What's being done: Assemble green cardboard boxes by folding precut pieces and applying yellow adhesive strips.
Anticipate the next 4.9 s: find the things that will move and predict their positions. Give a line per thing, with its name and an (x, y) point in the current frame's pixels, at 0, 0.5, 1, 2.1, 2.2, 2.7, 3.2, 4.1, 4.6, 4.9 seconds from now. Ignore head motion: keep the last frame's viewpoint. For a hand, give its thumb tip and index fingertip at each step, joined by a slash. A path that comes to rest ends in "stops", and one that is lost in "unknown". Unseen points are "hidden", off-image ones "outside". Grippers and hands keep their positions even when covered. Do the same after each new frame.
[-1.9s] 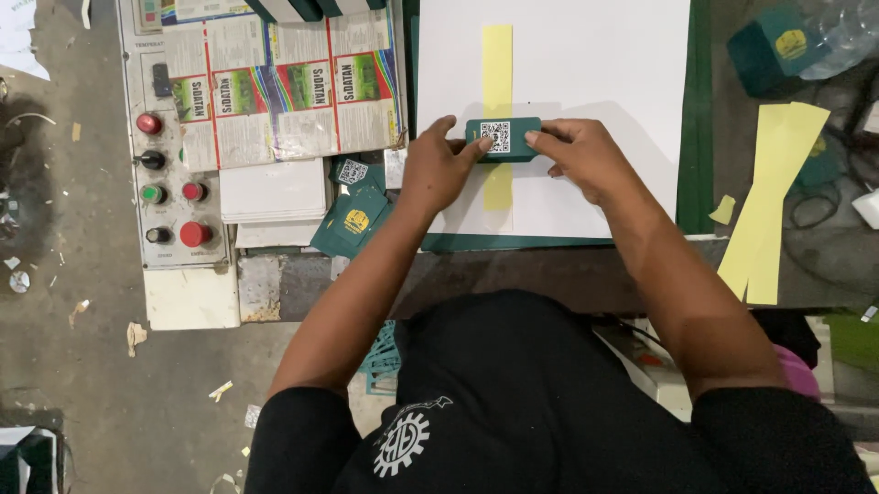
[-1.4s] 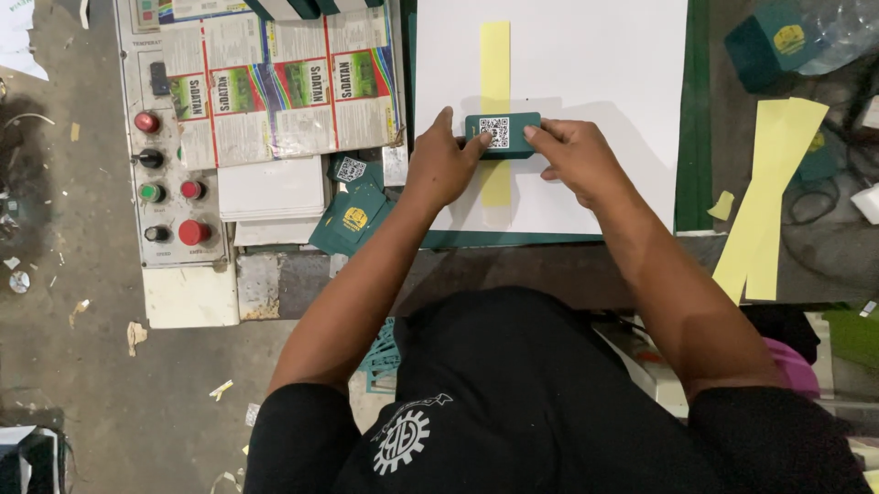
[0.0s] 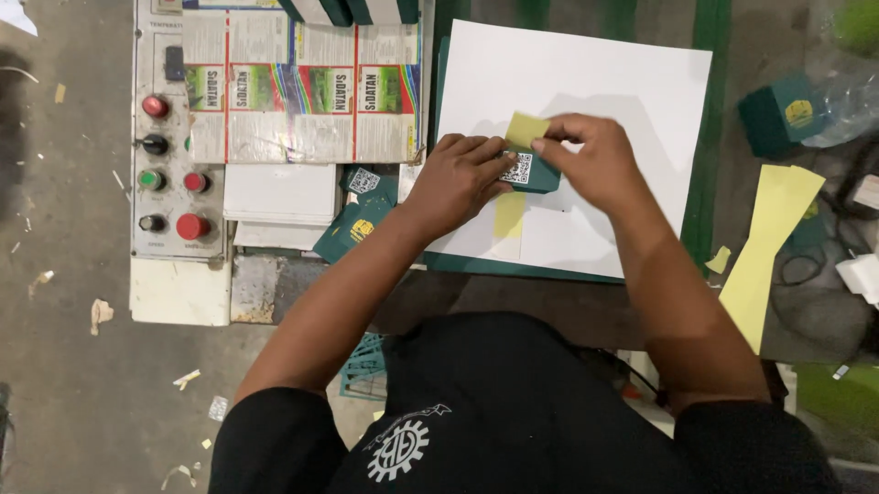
yellow and white adhesive strip: (523, 134) (522, 138) (527, 124) (519, 145) (526, 154) (521, 171) (520, 178) (522, 163) stops
right hand: (534, 147)/(538, 139) (528, 142)/(528, 136) (541, 113)/(539, 117) (534, 150)/(531, 140) (537, 171)/(527, 159) (533, 186)/(518, 179) (534, 202)/(519, 185) (516, 185)/(521, 184) (530, 205)/(522, 199) (511, 274)/(510, 251)

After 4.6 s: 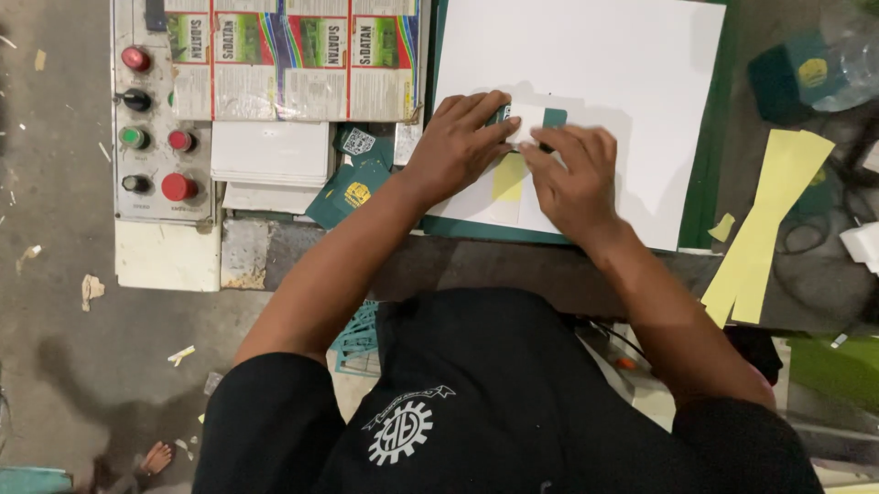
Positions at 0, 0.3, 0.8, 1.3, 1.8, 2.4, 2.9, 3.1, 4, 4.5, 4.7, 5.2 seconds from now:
stack of green cards: (530, 128) (532, 127) (525, 130) (525, 126) (525, 128) (526, 130) (528, 126) (528, 115) (541, 142) (534, 149) (525, 152) (422, 129)
yellow and white adhesive strip: (527, 125) (527, 126) (527, 130) (521, 122) (521, 124) (525, 130) (526, 123) (525, 107) (544, 146) (539, 149) (532, 153) (426, 129)
left hand: (508, 151)/(516, 118) (510, 150)/(518, 119) (507, 151)/(518, 118) (495, 149)/(514, 118) (495, 154)/(505, 110) (493, 152)/(501, 94) (510, 153)/(508, 104) (520, 144)/(497, 94) (489, 182)/(474, 155) (497, 180)/(483, 155) (498, 172)/(476, 145) (407, 146)/(403, 125)
right hand: (532, 166)/(524, 158) (510, 238)/(510, 214) (517, 151)/(529, 141) (522, 137)/(522, 112) (519, 134)/(536, 130) (513, 110)/(528, 76) (592, 83)/(583, 71) (581, 119)/(597, 90) (531, 156)/(571, 95) (516, 169)/(556, 112) (508, 172)/(550, 116) (457, 203)/(516, 134)

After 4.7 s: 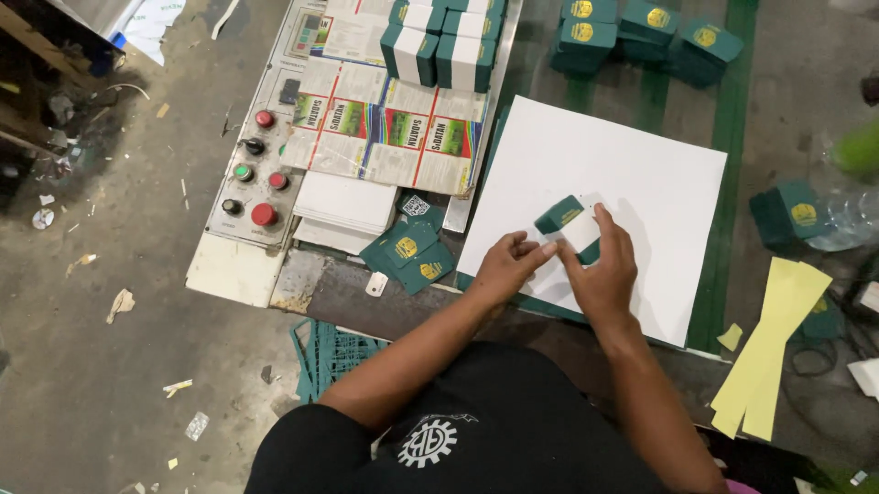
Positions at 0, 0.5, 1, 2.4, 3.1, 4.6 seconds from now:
stack of green cards: (574, 229) (502, 198) (337, 12) outside outside outside
yellow and white adhesive strip: (580, 231) (505, 198) (336, 6) outside outside outside
left hand: (548, 247)/(526, 233) (492, 204)/(485, 196) (327, 3)/(331, 28) outside outside (523, 337)/(523, 306)
right hand: (558, 244)/(596, 204) (518, 256)/(578, 200) (530, 282)/(555, 238) (546, 321)/(550, 306) (545, 299)/(551, 284) (739, 380)/(765, 383)

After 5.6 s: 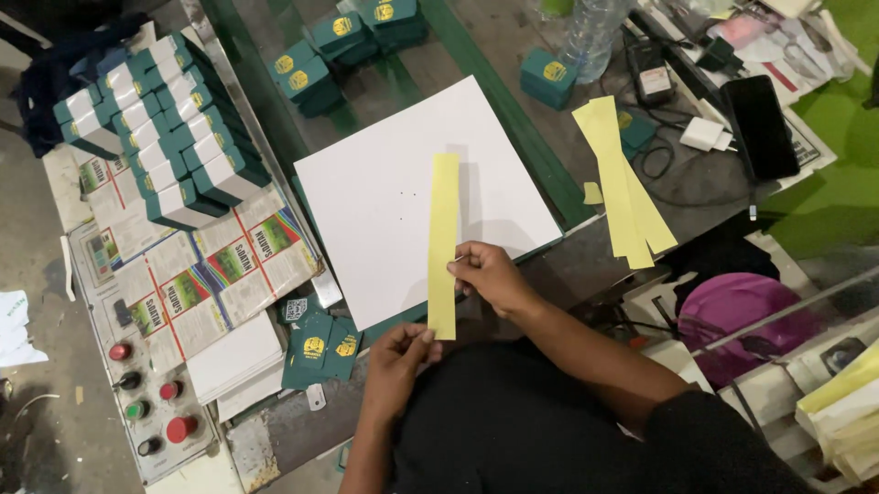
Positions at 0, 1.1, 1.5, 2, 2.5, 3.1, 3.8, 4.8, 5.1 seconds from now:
yellow and white adhesive strip: (442, 247) (391, 245) (369, 257) (374, 261) (363, 277) (385, 266) (399, 261) (393, 270) (412, 268)
small yellow backing paper scrap: hidden hidden hidden hidden hidden hidden (437, 321) (454, 308) (553, 228)
right hand: (450, 268)/(447, 264) (434, 321)/(426, 295) (439, 322)/(434, 301) (436, 324)/(433, 303) (443, 326)/(446, 314) (441, 328)/(452, 318) (448, 323)/(440, 309) (462, 299)/(460, 296) (560, 226)/(575, 220)

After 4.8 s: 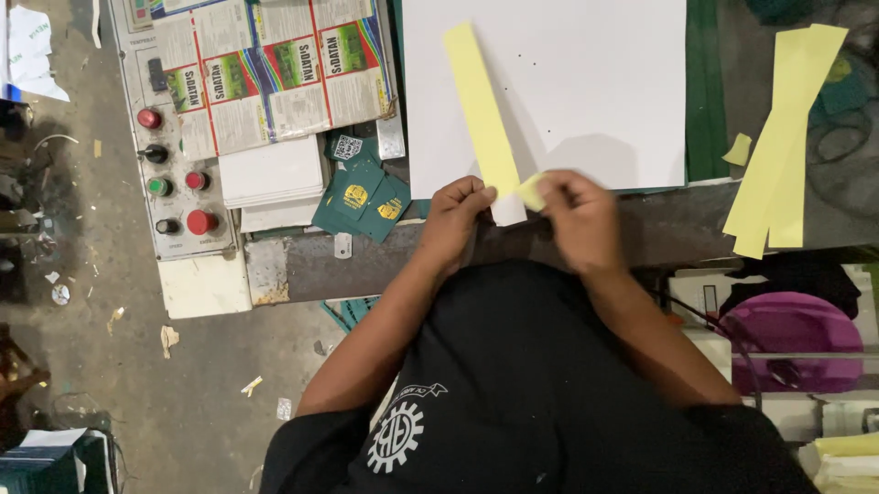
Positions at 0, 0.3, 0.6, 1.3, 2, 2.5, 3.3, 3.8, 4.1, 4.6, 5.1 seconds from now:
yellow and white adhesive strip: (483, 121) (505, 126) (502, 148) stops
small yellow backing paper scrap: (533, 191) (694, 136) (721, 157) stops
stack of green cards: outside outside outside outside outside outside outside (383, 40) (437, 260) (463, 260) (493, 228)
left hand: (493, 191)/(492, 205) (500, 196)/(485, 216) (486, 182)/(467, 208) outside outside outside outside (488, 40)/(452, 8) (513, 197)/(479, 106) (517, 186)/(476, 115) (518, 187)/(488, 120)
right hand: (545, 184)/(544, 179) (702, 137)/(726, 136) (722, 141)/(737, 137) outside outside outside outside (532, 48)/outside (534, 192)/(547, 91) (526, 184)/(544, 107) (528, 181)/(544, 110)

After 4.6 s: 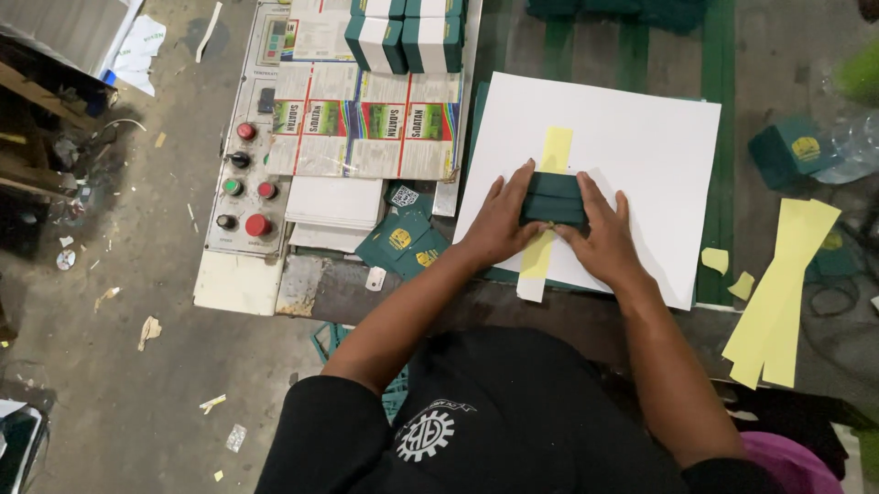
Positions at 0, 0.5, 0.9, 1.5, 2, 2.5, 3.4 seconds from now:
stack of green cards: (555, 200) (560, 197) (559, 198) (579, 225) (547, 255) (558, 234) (552, 236)
left hand: (545, 230)/(529, 163) (544, 233)/(536, 170) (538, 229)/(532, 168) (549, 257)/(540, 157) (526, 231)/(534, 238) (541, 248)/(528, 195) (534, 261)/(520, 204)
right hand: (552, 232)/(582, 174) (554, 230)/(582, 176) (559, 229)/(584, 177) (580, 269)/(611, 201) (576, 291)/(567, 260) (567, 262)/(592, 199) (551, 263)/(591, 216)

